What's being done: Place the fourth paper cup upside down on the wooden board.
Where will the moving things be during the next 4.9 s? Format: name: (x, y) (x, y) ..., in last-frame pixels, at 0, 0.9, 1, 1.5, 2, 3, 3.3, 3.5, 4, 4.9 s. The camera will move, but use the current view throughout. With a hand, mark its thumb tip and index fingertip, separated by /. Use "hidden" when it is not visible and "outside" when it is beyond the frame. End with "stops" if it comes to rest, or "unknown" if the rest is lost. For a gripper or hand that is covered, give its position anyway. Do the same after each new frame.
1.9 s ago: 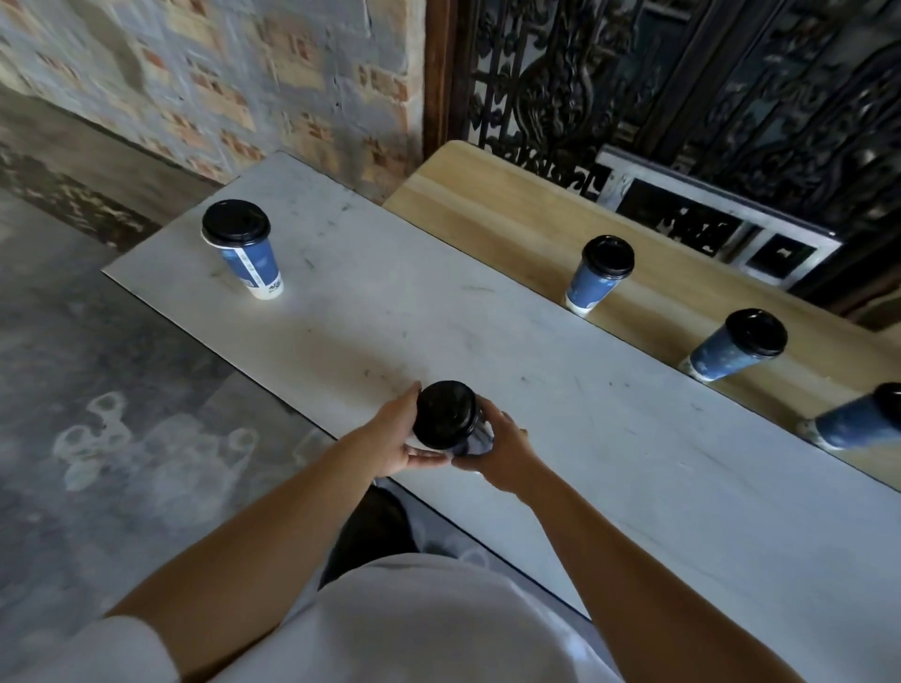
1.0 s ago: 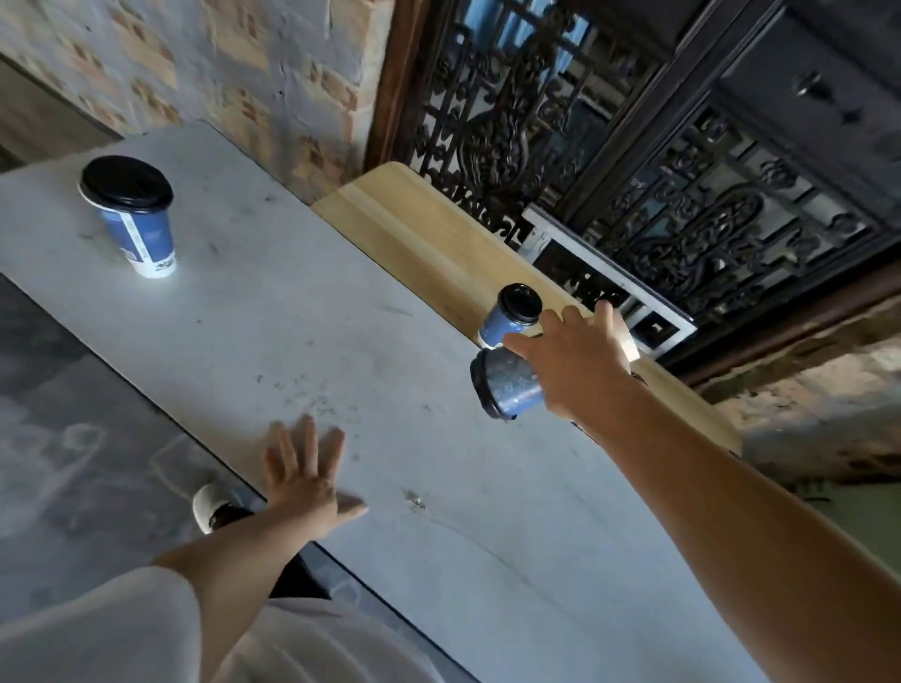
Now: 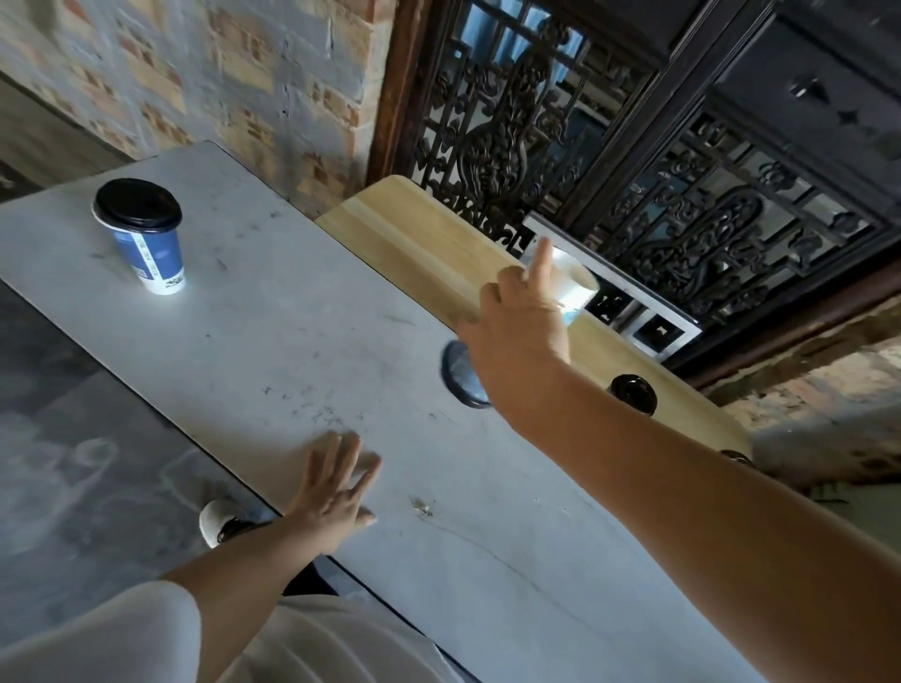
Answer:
blue paper cup with black lid: (507, 338) (449, 379) (445, 382) (429, 410) (430, 414) (425, 440) (446, 424) (449, 419) (422, 361) (436, 269)
left hand: (378, 508)/(366, 447) (377, 492)/(372, 454) (374, 488)/(370, 453) (368, 484)/(366, 452) (367, 484)/(367, 453) (370, 483)/(367, 452) (372, 491)/(369, 456) (375, 502)/(368, 463) (347, 396)/(360, 395) (365, 343)/(346, 315)
right hand: (507, 358)/(484, 312) (459, 373)/(458, 360) (453, 378)/(452, 365) (446, 431)/(443, 398) (454, 434)/(453, 400) (446, 464)/(448, 432) (460, 449)/(468, 417) (457, 449)/(473, 418) (408, 387)/(443, 368) (415, 284)/(441, 276)

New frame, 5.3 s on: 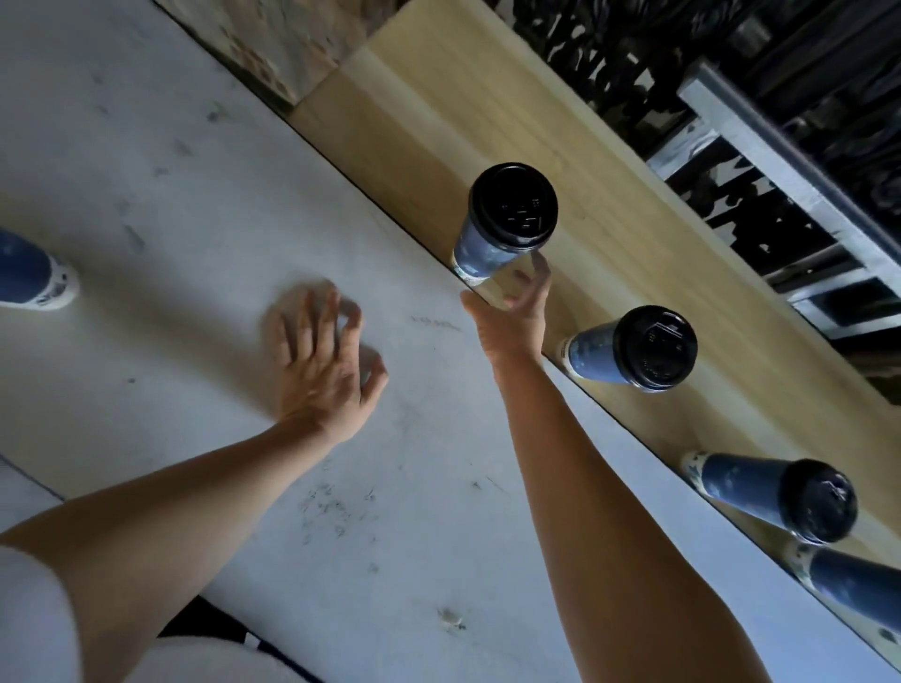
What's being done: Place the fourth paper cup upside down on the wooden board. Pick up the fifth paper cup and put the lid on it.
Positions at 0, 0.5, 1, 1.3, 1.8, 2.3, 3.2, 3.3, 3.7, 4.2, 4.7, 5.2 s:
blue paper cup with black lid: (25, 272) (25, 272) (25, 272) (25, 272) outside outside outside outside outside outside outside outside
left hand: (378, 369)/(350, 314) (309, 401)/(322, 339) outside/(42, 395) outside outside outside outside outside outside outside outside outside
right hand: (468, 291)/(528, 255) (361, 444)/(400, 375) (105, 426)/(159, 388) (59, 347)/(114, 327) outside outside outside outside outside outside outside outside

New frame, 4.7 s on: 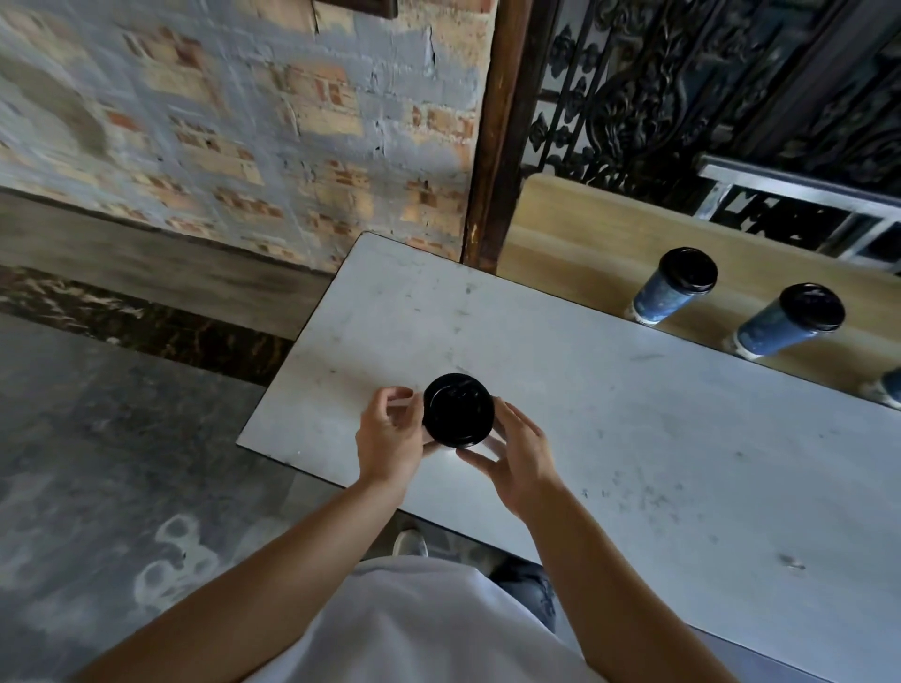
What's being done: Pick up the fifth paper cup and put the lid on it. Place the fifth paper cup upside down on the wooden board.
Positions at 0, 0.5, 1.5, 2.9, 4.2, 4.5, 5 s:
blue paper cup with black lid: (458, 413) (458, 413) (467, 413) (479, 387) (539, 371) (589, 325) (647, 275)
left hand: (424, 395)/(417, 395) (439, 378)/(438, 393) (430, 396)/(451, 395) (441, 354)/(443, 379) (493, 374)/(509, 381) (554, 405)/(558, 409) (530, 426)/(482, 400)
right hand: (491, 403)/(472, 403) (493, 394)/(472, 394) (505, 400)/(484, 400) (510, 363)/(488, 364) (532, 379)/(543, 360) (574, 318)/(588, 321) (633, 298)/(630, 263)

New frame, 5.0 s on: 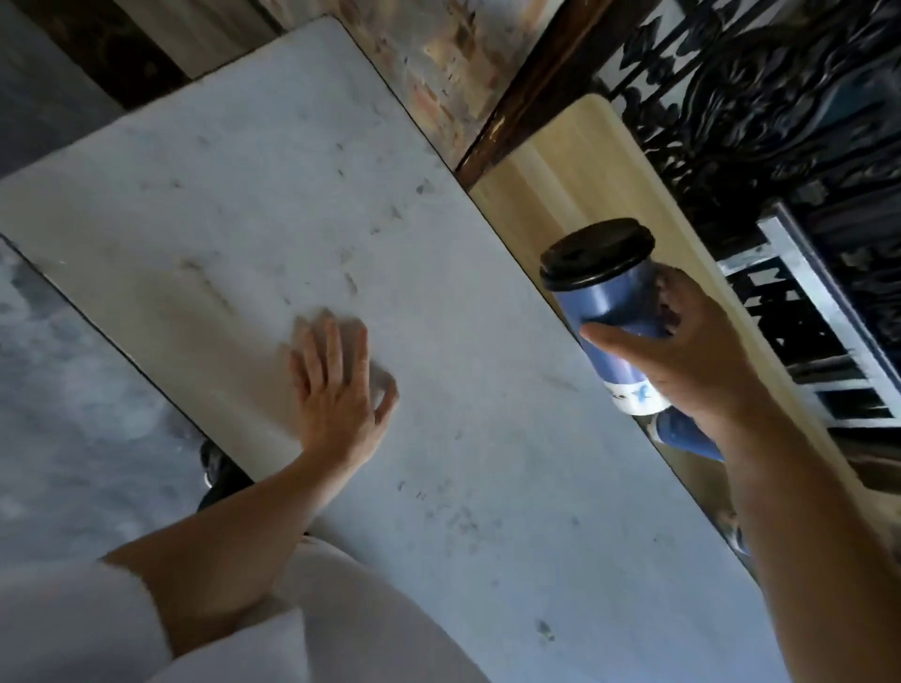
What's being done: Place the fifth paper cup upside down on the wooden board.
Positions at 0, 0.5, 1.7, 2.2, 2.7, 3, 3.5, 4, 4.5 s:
blue paper cup with black lid: (614, 317) (634, 260) (617, 249) (623, 248) (633, 242) (635, 241) (638, 253) (636, 253) (635, 260)
left hand: (392, 388)/(356, 330) (387, 381)/(356, 335) (379, 386)/(360, 350) (374, 386)/(360, 345) (375, 388)/(359, 346) (376, 388)/(361, 346) (376, 382)/(364, 341) (394, 385)/(367, 342) (395, 385)/(369, 344)
right hand: (576, 336)/(609, 286) (628, 290)/(619, 237) (615, 276)/(606, 227) (625, 275)/(612, 225) (644, 262)/(622, 215) (643, 262)/(625, 213) (643, 271)/(627, 223) (641, 270)/(626, 225) (641, 279)/(624, 235)

